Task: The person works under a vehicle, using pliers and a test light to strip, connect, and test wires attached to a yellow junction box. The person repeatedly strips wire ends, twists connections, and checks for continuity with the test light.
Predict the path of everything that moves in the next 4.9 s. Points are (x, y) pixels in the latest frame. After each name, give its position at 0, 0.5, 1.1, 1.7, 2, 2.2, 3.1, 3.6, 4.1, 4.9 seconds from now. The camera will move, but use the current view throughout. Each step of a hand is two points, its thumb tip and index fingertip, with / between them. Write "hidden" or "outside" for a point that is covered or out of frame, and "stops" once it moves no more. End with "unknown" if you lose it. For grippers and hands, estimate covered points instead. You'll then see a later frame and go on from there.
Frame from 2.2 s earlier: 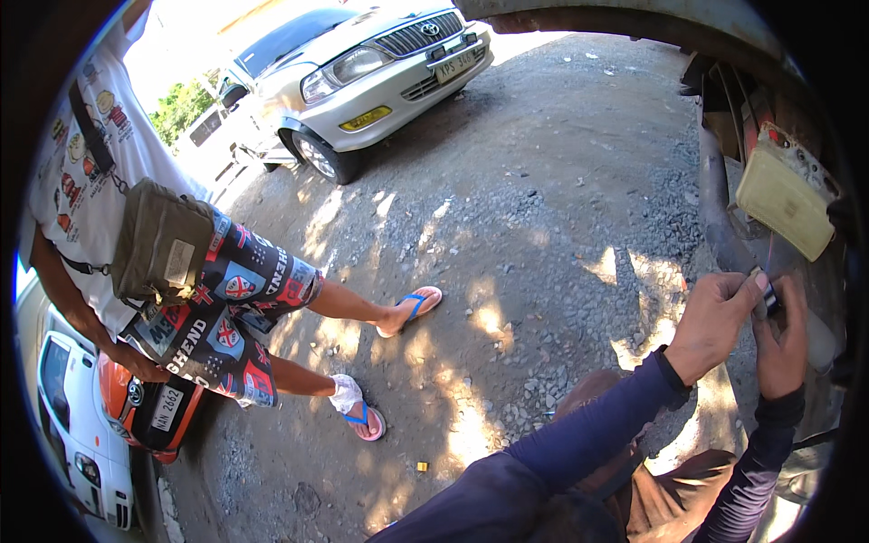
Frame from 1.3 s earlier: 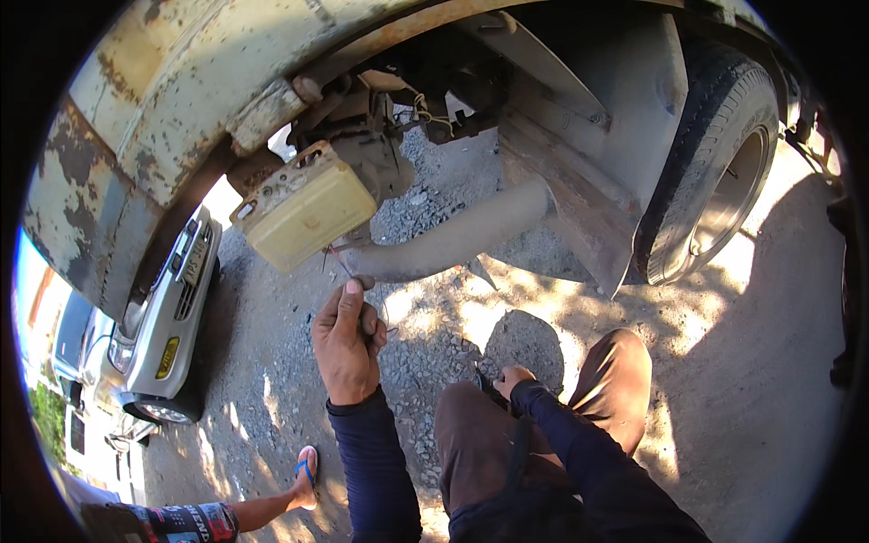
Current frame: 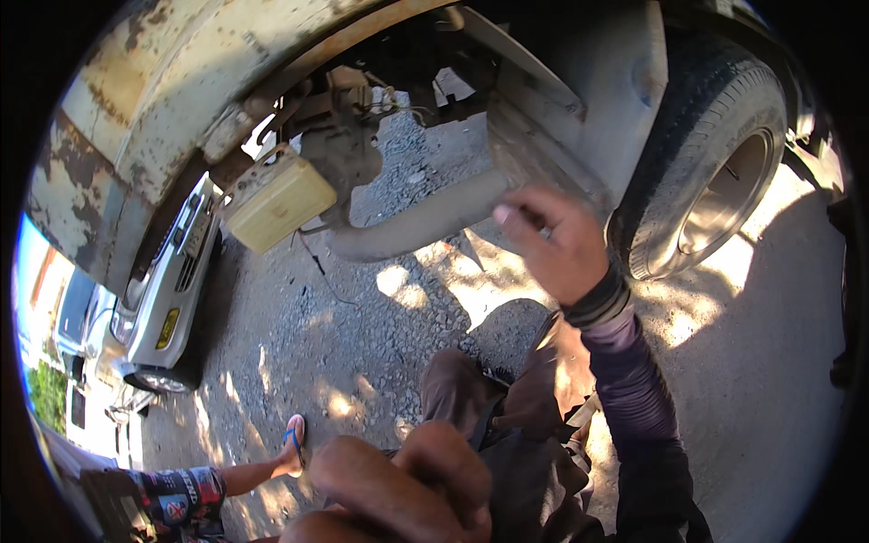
test light with coiled cord and clip: hidden hidden hidden hidden hidden hidden hidden hidden (489, 374) (494, 347)
pale yellow wire: (390, 103) (390, 103) (390, 103) (390, 103) (390, 103) (390, 103) (405, 94) (401, 109) stops
left hand: outside (291, 392)/(298, 378) (389, 454)/(391, 462) (408, 455)/(408, 462) (408, 461)/(407, 467) (411, 463)/(410, 467) (393, 456)/(393, 460) (385, 465)/(385, 470) (409, 413)/(410, 413) (457, 382)/(453, 384)
right hand: (496, 219)/(491, 213) (369, 87)/(375, 90) (330, 98)/(332, 94) (329, 103)/(331, 95) (331, 97)/(333, 93) (344, 89)/(347, 91) (428, 105)/(429, 105) (522, 157)/(504, 147) (495, 374)/(497, 368) (483, 352)/(487, 357)

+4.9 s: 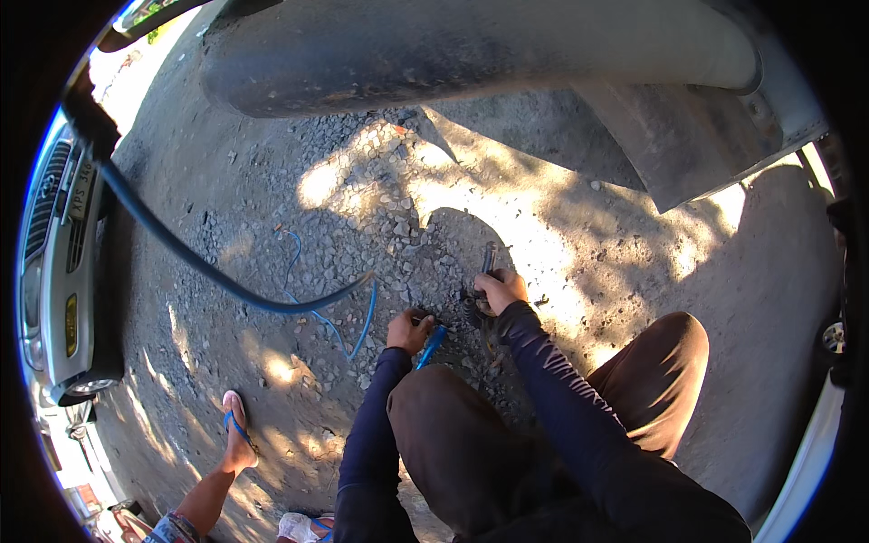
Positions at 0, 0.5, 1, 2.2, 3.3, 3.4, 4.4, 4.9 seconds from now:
test light with coiled cord and clip: (489, 271) (574, 283) (663, 269) (689, 525) (833, 207) (833, 199) hidden hidden
left hand: (431, 317)/(424, 317) (443, 275)/(449, 286) (516, 381)/(512, 380) unknown
right hand: (475, 279)/(478, 285) (565, 314)/(551, 290) (647, 297)/(656, 273) (614, 497)/(611, 483) unknown

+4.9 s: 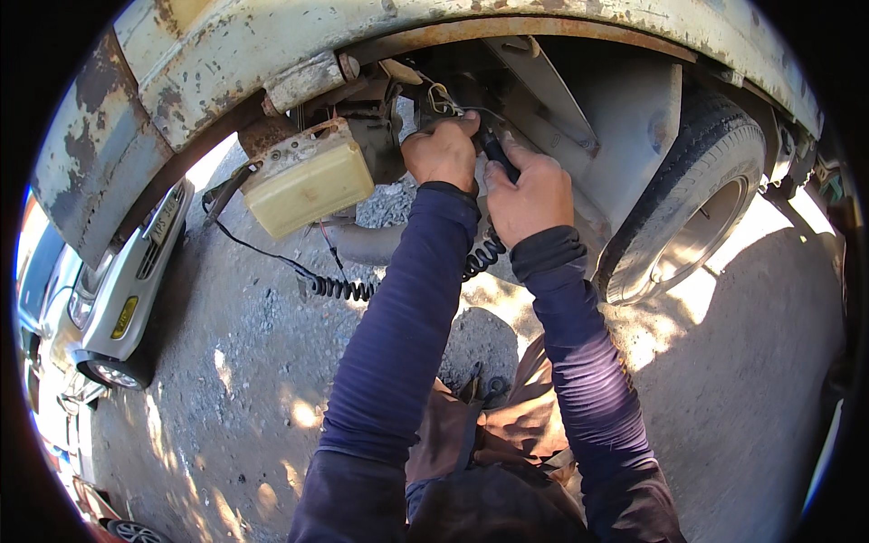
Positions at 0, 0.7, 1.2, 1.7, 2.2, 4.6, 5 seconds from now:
test light with coiled cord and clip: (496, 153) (488, 155) (484, 158) (486, 157) (485, 157) (303, 290) (303, 290)
pale yellow wire: (444, 103) (445, 99) (441, 102) (440, 101) (438, 100) hidden (462, 83)
right hand: (492, 161)/(504, 134) (494, 166)/(510, 135) (489, 166)/(503, 138) (485, 168)/(503, 143) (483, 168)/(501, 143) (454, 396)/(472, 386) (465, 393)/(461, 390)

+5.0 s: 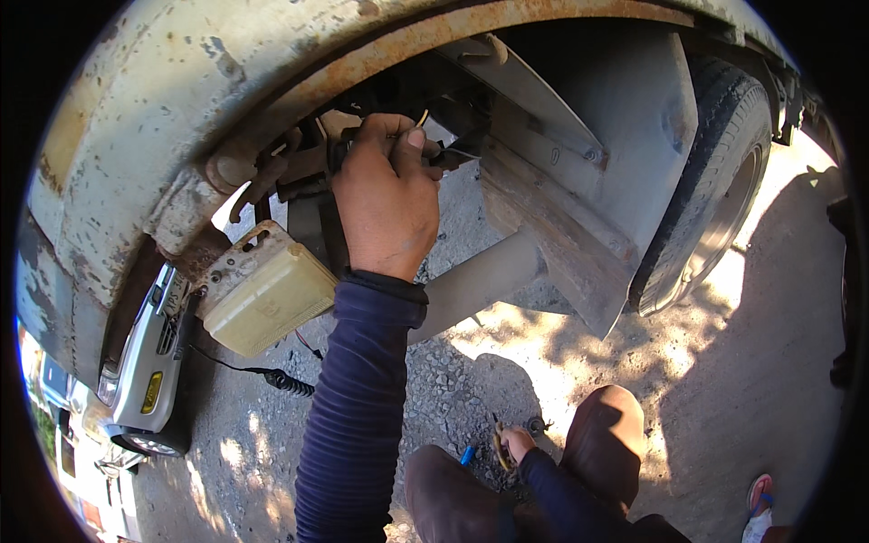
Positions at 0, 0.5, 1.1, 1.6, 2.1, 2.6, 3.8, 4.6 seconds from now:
thin blue wire with taped splice: (316, 354) (316, 354) (316, 354) (316, 354) hidden hidden (383, 359) (459, 161)
yellow and black pliers: (501, 444) (532, 171) (453, 156) (465, 143) (502, 149) (480, 146) (505, 459) (505, 459)
pale yellow wire: (422, 119) (407, 120) (394, 131) (386, 132) (423, 146) (426, 123) (420, 163) (467, 143)
left hand: (420, 133)/(421, 139) (401, 131)/(405, 134) (388, 142)/(394, 137) (389, 141)/(397, 132) (441, 137)/(415, 158) (445, 131)/(413, 161) (391, 359)/(407, 357) (456, 179)/(455, 161)
right hand: (503, 439)/(499, 436) (535, 205)/(555, 184) (456, 191)/(475, 167) (467, 177)/(475, 152) (478, 186)/(498, 183) (494, 178)/(513, 158) (509, 395)/(509, 387) (478, 143)/(477, 135)

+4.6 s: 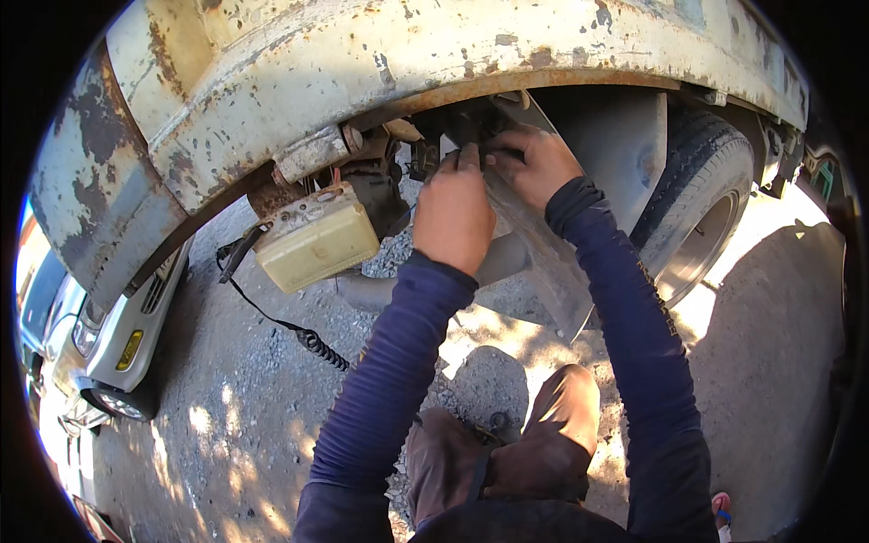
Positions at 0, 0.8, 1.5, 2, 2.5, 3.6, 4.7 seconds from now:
thin blue wire with taped splice: (478, 166) (564, 254) (502, 155) (508, 166) (505, 162) (505, 176) (498, 188)
yellow and black pliers: (481, 433) (479, 429) (473, 418) (517, 372) (536, 247) (531, 224) (529, 228)
pale yellow wire: (485, 153) (466, 156) (453, 159) stops
left hand: (474, 178)/(475, 165) (479, 153)/(470, 148) (457, 154)/(450, 147) (479, 168)/(472, 164) (479, 163)/(473, 155) (485, 182)/(484, 173) (503, 202)/(488, 195)
right hand: (493, 155)/(493, 148) (477, 441)/(481, 432) (469, 415)/(483, 417) (530, 406)/(514, 378) (538, 278)/(510, 259) (497, 230)/(489, 246) (516, 243)/(536, 244)

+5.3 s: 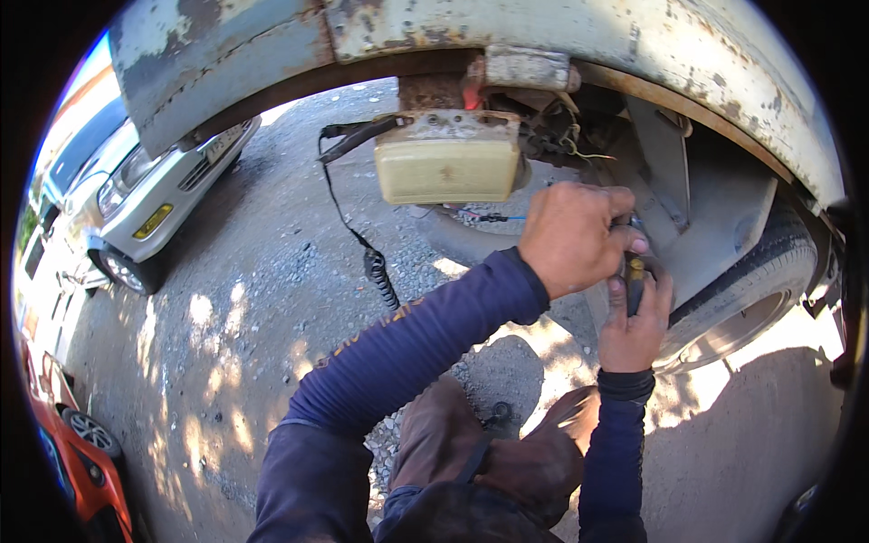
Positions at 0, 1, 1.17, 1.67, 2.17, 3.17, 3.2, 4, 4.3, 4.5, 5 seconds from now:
thin blue wire with taped splice: (516, 219) (515, 200) (603, 231) (578, 254) (587, 250) (594, 177) (595, 177) (570, 178) (575, 186) (571, 182) (566, 177)
yellow and black pliers: (634, 267) (627, 268) (630, 281) (615, 292) (607, 296) (511, 414) (511, 414) hidden hidden hidden hidden
pale yellow wire: (580, 151) (580, 151) (580, 151) (580, 151) (580, 151) (592, 172) (594, 171) (568, 150) (576, 160) (571, 158) (564, 151)
left hand: (638, 239)/(606, 225) (604, 231)/(604, 214) (608, 256)/(595, 234) (606, 266)/(578, 258) (613, 252)/(588, 245) (589, 179)/(584, 168) (590, 180)/(585, 169) (583, 180)/(574, 183) (584, 179)/(575, 180) (580, 178)/(566, 181) (578, 175)/(575, 178)
right hand: (615, 275)/(632, 274) (595, 281)/(609, 290) (599, 293)/(604, 306) (590, 306)/(605, 309) (575, 328)/(594, 322) (601, 189)/(604, 182) (601, 191)/(605, 184) (603, 200)/(607, 188) (596, 185)/(590, 192) (622, 191)/(616, 170) (589, 184)/(591, 187)

